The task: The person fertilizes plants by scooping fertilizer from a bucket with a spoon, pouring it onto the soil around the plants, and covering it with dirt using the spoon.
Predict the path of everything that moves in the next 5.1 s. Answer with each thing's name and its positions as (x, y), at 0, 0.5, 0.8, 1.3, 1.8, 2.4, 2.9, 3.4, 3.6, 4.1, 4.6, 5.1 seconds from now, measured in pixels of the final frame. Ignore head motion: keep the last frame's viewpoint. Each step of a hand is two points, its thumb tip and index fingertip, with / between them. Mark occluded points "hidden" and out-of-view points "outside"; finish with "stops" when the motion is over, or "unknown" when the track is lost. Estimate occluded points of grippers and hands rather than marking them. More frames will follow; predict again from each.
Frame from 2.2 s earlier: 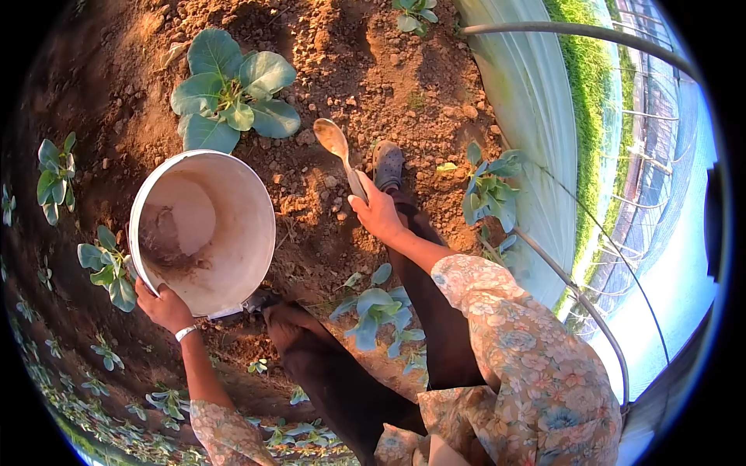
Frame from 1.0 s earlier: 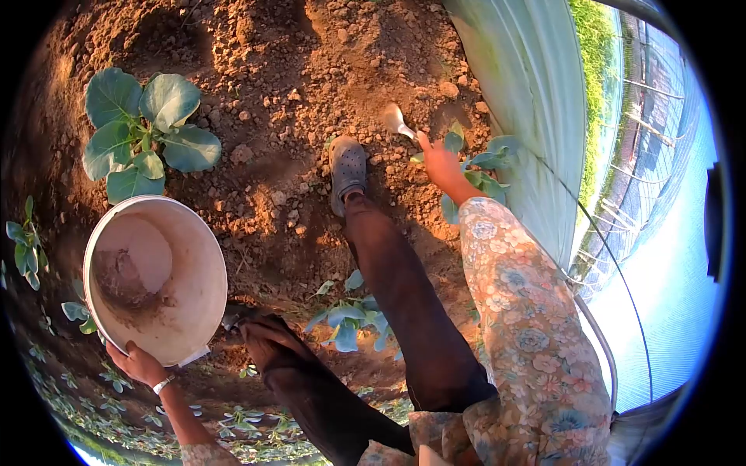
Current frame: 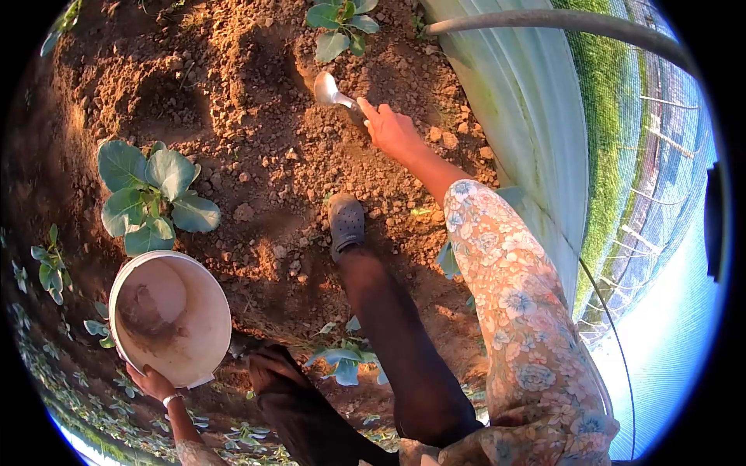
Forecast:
white plastic bucket: (170, 319) (167, 316) (167, 315) (168, 312) (168, 311) (170, 309) (145, 327) (114, 370) (97, 385) (26, 301) (28, 196) (43, 171)
large metal spoon: (342, 99) (424, 54) (424, 49) (449, 67) (463, 102) (451, 130) (267, 276) (151, 308) (143, 325) (33, 312) (70, 144) (174, 117)
left hand: (142, 369)/(126, 361) (138, 365)/(122, 357) (138, 363)/(122, 356) (138, 359)/(123, 351) (138, 356)/(122, 350) (138, 356)/(122, 347) (141, 365)/(120, 352) (118, 398)/(100, 381) (101, 408)/(82, 390) unknown
right hand: (378, 126)/(372, 104) (428, 80)/(437, 66) (423, 67)/(431, 59) (449, 92)/(456, 88) (468, 122)/(473, 108) (457, 150)/(461, 140) (303, 314)/(307, 296) (158, 323)/(159, 310) (149, 336)/(152, 330) (39, 319)/(46, 311) (67, 158)/(88, 149) (176, 132)/(186, 126)

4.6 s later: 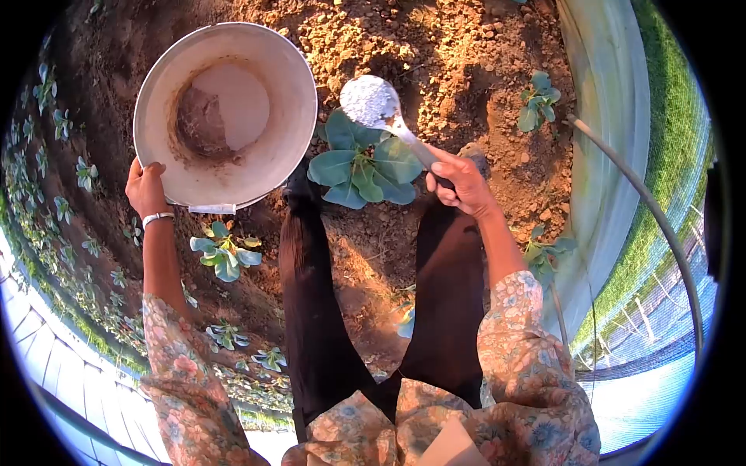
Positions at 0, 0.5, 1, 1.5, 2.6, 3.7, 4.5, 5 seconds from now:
white plastic bucket: (225, 116) (247, 94) (246, 102) (220, 101) (261, 97) (265, 93) (272, 89) (268, 86)
large metal spoon: (402, 132) (419, 115) (429, 113) (260, 87) (464, 146) (499, 130) (484, 139) (476, 67)
left hand: (160, 165)/(154, 149) (173, 124)/(166, 111) (172, 132)/(166, 116) (174, 139)/(164, 119) (190, 122)/(179, 106) (198, 112)/(185, 98) (203, 105)/(193, 90) (194, 108)/(186, 93)
right hand: (436, 164)/(421, 148) (426, 134)/(424, 126) (440, 139)/(436, 127) (269, 105)/(274, 102) (486, 170)/(473, 162) (504, 136)/(493, 139) (497, 139)/(487, 142) (474, 87)/(480, 76)

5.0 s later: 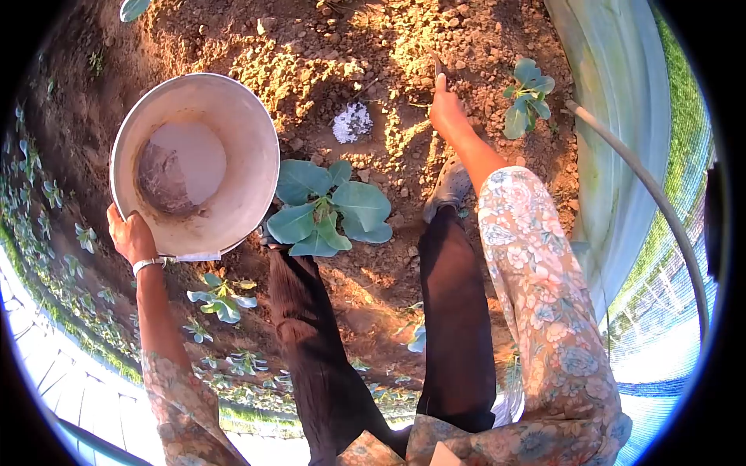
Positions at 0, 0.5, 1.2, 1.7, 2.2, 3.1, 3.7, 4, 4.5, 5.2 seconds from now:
white plastic bucket: (195, 165) (188, 169) (184, 171) (182, 169) (175, 173) (153, 186) (90, 153) (106, 127) (117, 151) (113, 130)
large metal spoon: (439, 70) (430, 48) (405, 136) (403, 160) (357, 64) (327, 117) (412, 44) (320, 81) (290, 89) (290, 89)
left hand: (129, 216)/(120, 199) (123, 218)/(117, 203) (120, 221)/(114, 206) (120, 213)/(113, 200) (114, 219)/(109, 205) (109, 224)/(104, 209) (44, 208)/(43, 194) (55, 155)/(54, 139) (48, 179)/(49, 174) (53, 156)/(52, 150)
right hand: (440, 97)/(448, 80) (417, 84)/(426, 66) (407, 165)/(406, 167) (394, 197)/(401, 178) (356, 113)/(356, 79) (316, 162)/(313, 120) (421, 53)/(430, 46) (310, 88)/(321, 90) (353, 200)/(358, 205) (350, 201)/(352, 204)

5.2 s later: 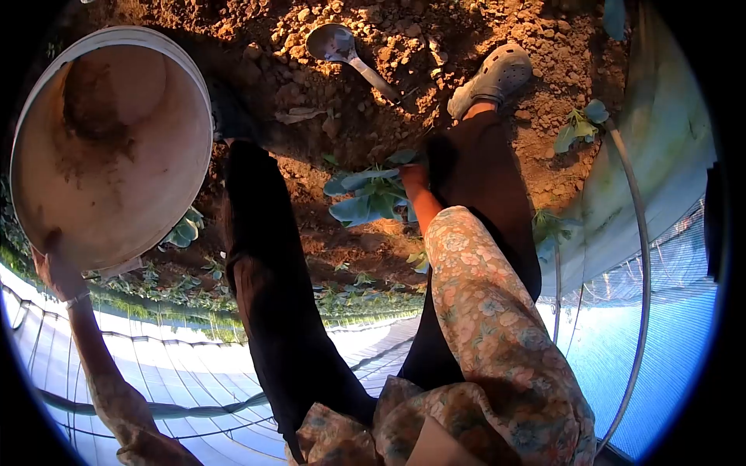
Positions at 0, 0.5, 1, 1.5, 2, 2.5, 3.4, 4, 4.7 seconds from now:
white plastic bucket: (112, 146) (110, 152) (108, 150) (115, 144) (114, 144) (71, 151) (22, 165) (36, 147) (104, 76)
large metal spoon: (356, 62) (356, 62) (356, 62) (356, 62) (356, 62) (371, 33) (168, 77) (153, 77) outside
left hand: (51, 233)/(42, 221) (52, 235)/(45, 230) (49, 229)/(43, 229) (53, 225)/(41, 216) (58, 233)/(40, 213) (51, 237)/(28, 213) unknown
right hand: (397, 167)/(398, 169) (386, 170)/(391, 173) (376, 169)/(388, 175) (393, 164)/(391, 166) (375, 88)/(382, 73) (374, 81)/(394, 66) (158, 91)/(162, 83) (148, 115)/(145, 78) outside

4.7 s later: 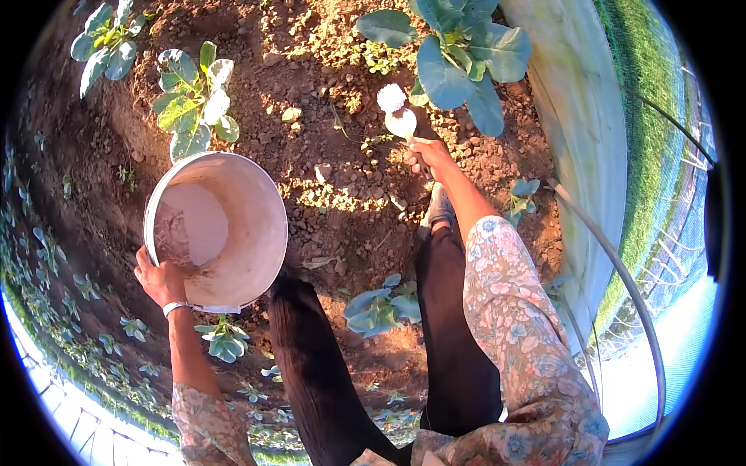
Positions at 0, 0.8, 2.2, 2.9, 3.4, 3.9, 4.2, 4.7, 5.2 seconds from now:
white plastic bucket: (216, 231) (211, 235) (201, 245) (203, 245) (199, 247) (204, 244) stops
large metal spoon: (409, 139) (404, 101) (435, 162) (359, 63) (369, 58) (342, 97) (447, 134) (425, 137) (453, 142)
left hand: (159, 265)/(146, 247) (150, 268)/(139, 251) (143, 277)/(133, 261) (142, 279)/(130, 262) (140, 280)/(128, 263) (141, 277)/(130, 260) (142, 276)/(131, 259) stops
right hand: (414, 145)/(408, 140) (414, 118)/(417, 115) (458, 177)/(437, 155) (378, 88)/(369, 71) (388, 83)/(375, 62) (364, 117)/(350, 98) (465, 152)/(451, 132) (449, 155)/(434, 135) (483, 161)/(465, 143)

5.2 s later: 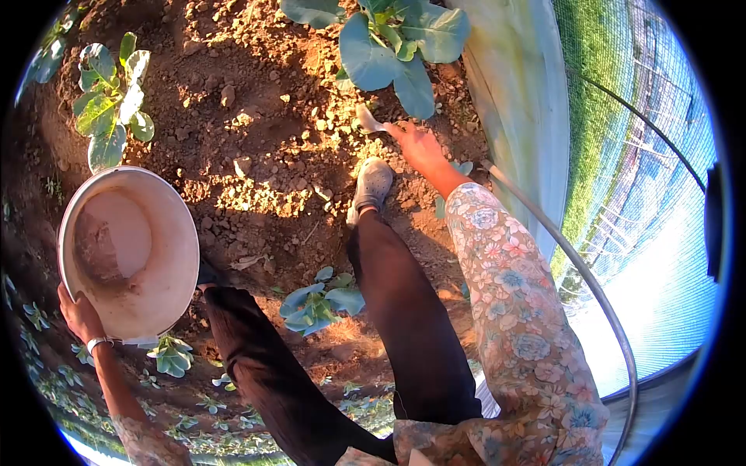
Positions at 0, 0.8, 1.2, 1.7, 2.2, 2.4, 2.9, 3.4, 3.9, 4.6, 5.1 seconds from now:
white plastic bucket: (128, 253) (95, 284) (51, 280) hidden hidden (21, 182) (19, 180) hidden hidden hidden hidden
large metal spoon: (380, 127) (303, 197) (199, 71) outside outside outside outside outside hidden (25, 129) hidden
left hand: (74, 294)/(62, 279) (76, 314)/(60, 293) unknown
right hand: (412, 144)/(392, 127) (341, 248)/(339, 199) (236, 95)/(237, 65) outside outside outside outside unknown

